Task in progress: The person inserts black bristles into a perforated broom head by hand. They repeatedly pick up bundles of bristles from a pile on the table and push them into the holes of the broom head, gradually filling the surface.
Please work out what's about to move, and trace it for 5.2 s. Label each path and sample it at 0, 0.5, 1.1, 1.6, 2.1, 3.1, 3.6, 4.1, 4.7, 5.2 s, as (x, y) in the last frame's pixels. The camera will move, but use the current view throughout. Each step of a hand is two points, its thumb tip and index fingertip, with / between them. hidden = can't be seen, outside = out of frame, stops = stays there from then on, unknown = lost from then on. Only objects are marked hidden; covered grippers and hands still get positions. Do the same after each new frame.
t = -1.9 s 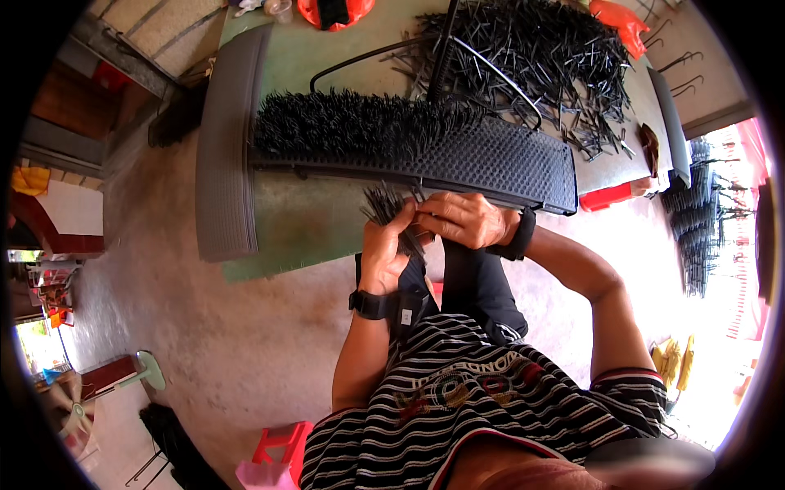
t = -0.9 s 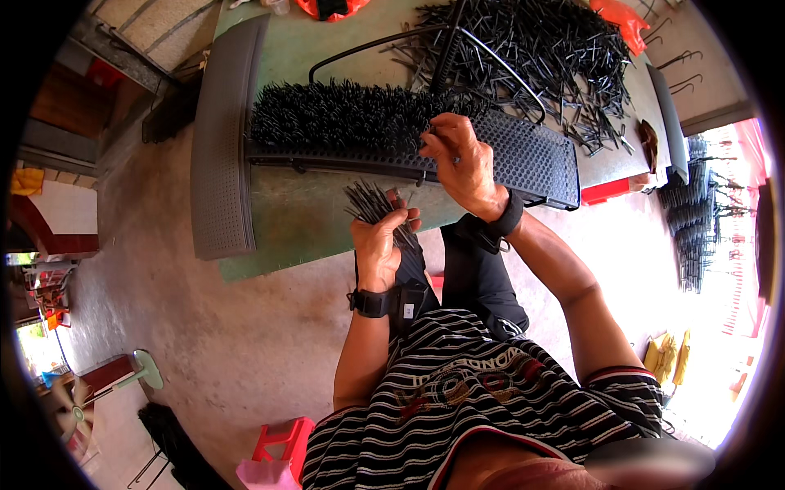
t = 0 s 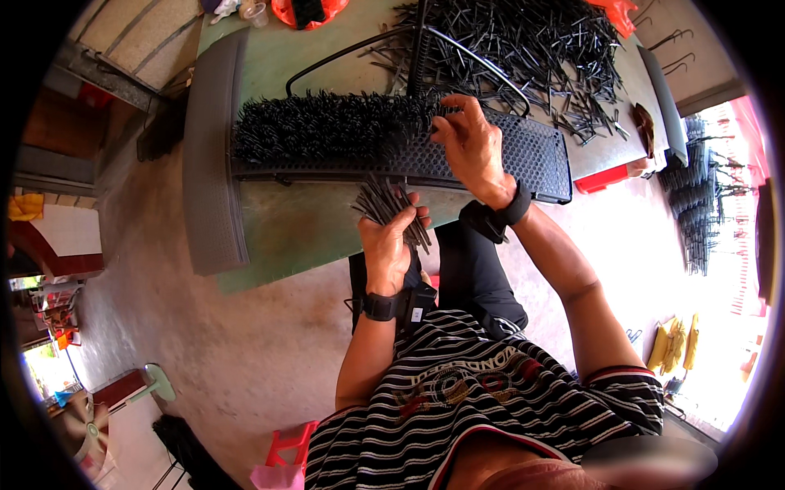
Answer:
right hand: (441, 121)/(446, 102) (428, 123)/(429, 113) (421, 181)/(421, 176) (425, 168)/(425, 159) (448, 114)/(459, 101) (440, 121)/(445, 100) (418, 137)/(417, 131) (435, 131)/(437, 118) (420, 144)/(424, 136) (425, 128)/(430, 116)

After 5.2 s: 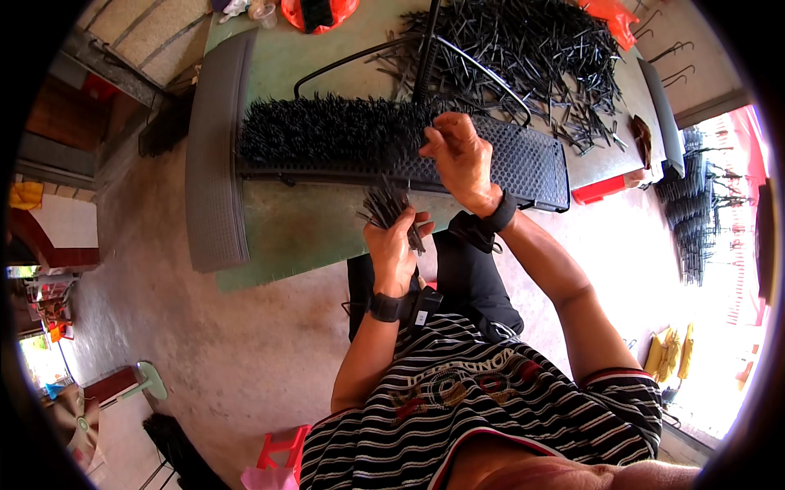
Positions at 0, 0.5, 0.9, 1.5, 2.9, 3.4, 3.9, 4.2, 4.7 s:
bundle of black bristles: (391, 209) (387, 212) (388, 212) (387, 215) (386, 218) (394, 221) (431, 200) stops
left hand: (412, 207)/(407, 201) (410, 209)/(403, 200) (411, 211)/(406, 202) (412, 214)/(404, 210) (405, 219)/(402, 206) (417, 224)/(415, 210) (455, 207)/(453, 204) (446, 197)/(450, 191) (443, 199)/(446, 193)
right hand: (428, 134)/(434, 122) (412, 158)/(419, 150) (429, 139)/(431, 130) (408, 158)/(414, 152) (408, 149)/(408, 139) (401, 167)/(410, 161) (456, 163)/(455, 165) (478, 118)/(485, 110) (464, 107)/(469, 100)

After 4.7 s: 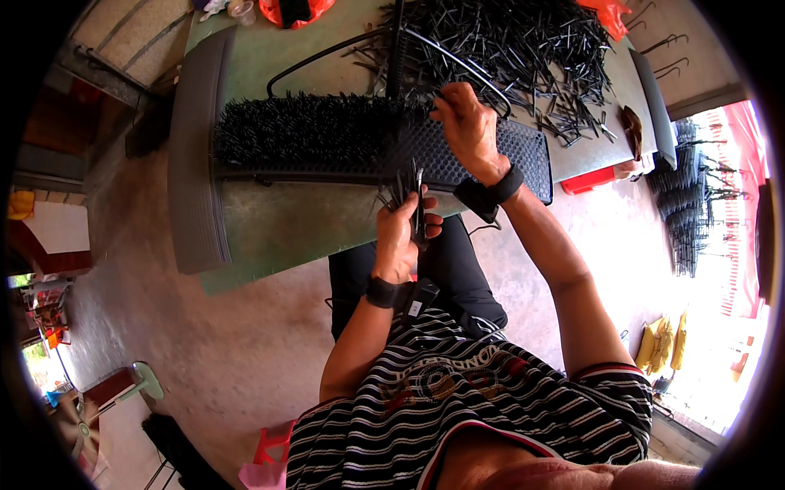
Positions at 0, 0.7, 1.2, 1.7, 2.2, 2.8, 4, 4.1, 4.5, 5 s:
right hand: (440, 100)/(445, 93) (416, 166)/(426, 171) (428, 155)/(426, 167) (441, 130)/(433, 139) (435, 104)/(432, 97) (435, 123)/(436, 121) (423, 176)/(424, 180) (422, 175)/(420, 175) (433, 113)/(441, 99) (407, 140)/(413, 133)

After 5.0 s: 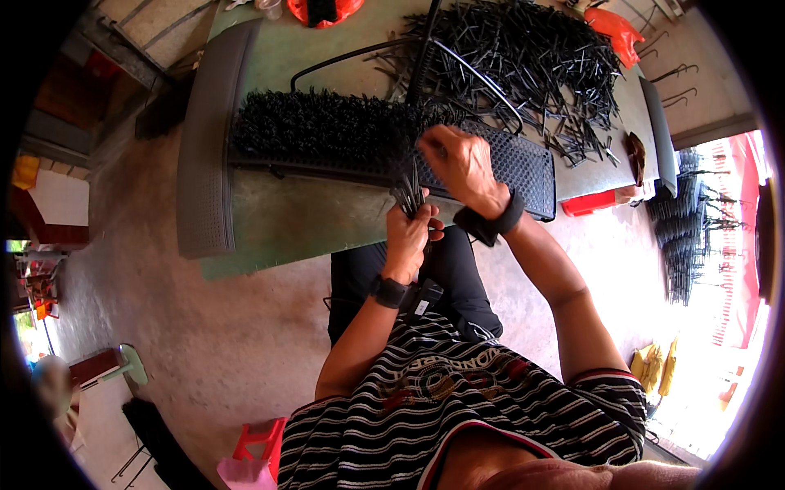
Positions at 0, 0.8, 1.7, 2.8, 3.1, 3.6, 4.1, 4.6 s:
bundle of black bristles: (410, 197) (418, 204) (422, 201) (423, 235) (424, 224) (389, 201) (393, 194) (410, 196)
left hand: (429, 203)/(430, 198) (432, 207)/(432, 200) (440, 206)/(435, 197) (439, 220)/(442, 222) (404, 192)/(434, 207) (395, 184)/(401, 186) (403, 188)/(404, 181) (424, 202)/(428, 196)
right hand: (423, 146)/(429, 140) (443, 129)/(451, 119) (431, 159)/(437, 165) (439, 218)/(422, 196) (447, 222)/(447, 213) (405, 221)/(409, 237) (415, 219)/(412, 228) (444, 181)/(430, 177)

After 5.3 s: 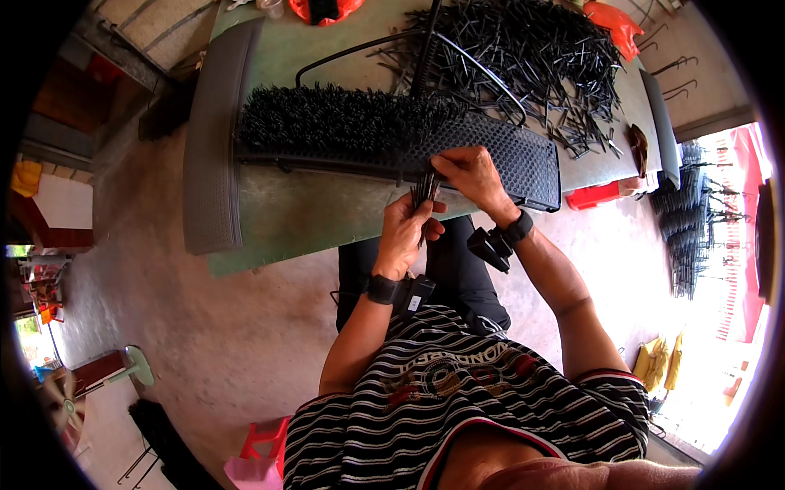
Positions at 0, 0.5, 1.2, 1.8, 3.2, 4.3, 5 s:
bundle of black bristles: (423, 195) (426, 196) (412, 196) (423, 203) (408, 197) (400, 203) (402, 203)
left hand: (431, 201)/(436, 194) (435, 208)/(440, 196) (422, 188)/(424, 185) (410, 179)/(429, 181) (418, 197)/(419, 191) (410, 198)/(410, 191) (415, 196)/(411, 187)
right hand: (436, 162)/(440, 165) (455, 132)/(448, 135) (433, 169)/(429, 168) (435, 157)/(438, 145) (437, 132)/(438, 121) (435, 132)/(434, 122) (429, 151)/(428, 146)

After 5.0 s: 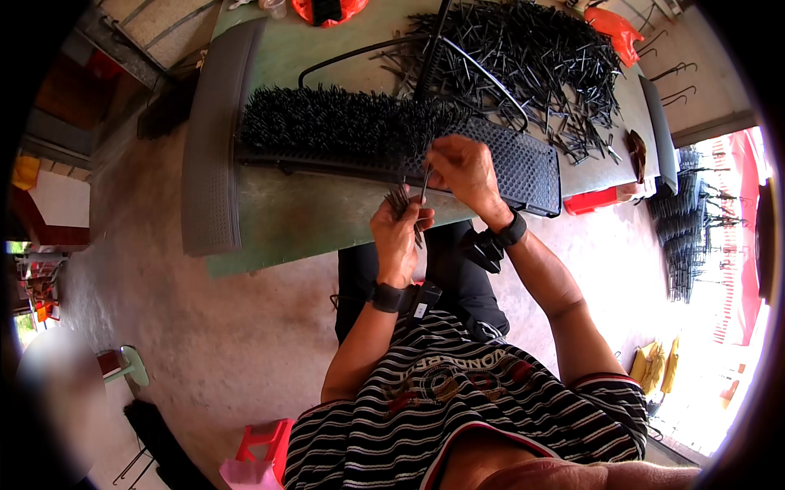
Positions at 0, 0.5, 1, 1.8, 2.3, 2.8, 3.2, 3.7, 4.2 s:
bundle of black bristles: (404, 207) (397, 210) (406, 203) (393, 209) (412, 201) (417, 195) (418, 194) (426, 189) (421, 185)
left hand: (417, 200)/(413, 191) (406, 204)/(406, 193) (417, 202)/(414, 193) (400, 208)/(401, 198) (428, 201)/(427, 189) (422, 196)/(424, 189) (424, 193)/(425, 189) (432, 187)/(435, 184) (429, 189)/(434, 185)
right hand: (431, 156)/(430, 151) (428, 145)/(432, 126) (419, 170)/(426, 165) (417, 151)/(418, 140) (443, 160)/(440, 158) (473, 115)/(473, 109) (454, 122)/(457, 120) (452, 155)/(455, 159) (468, 112)/(473, 103)

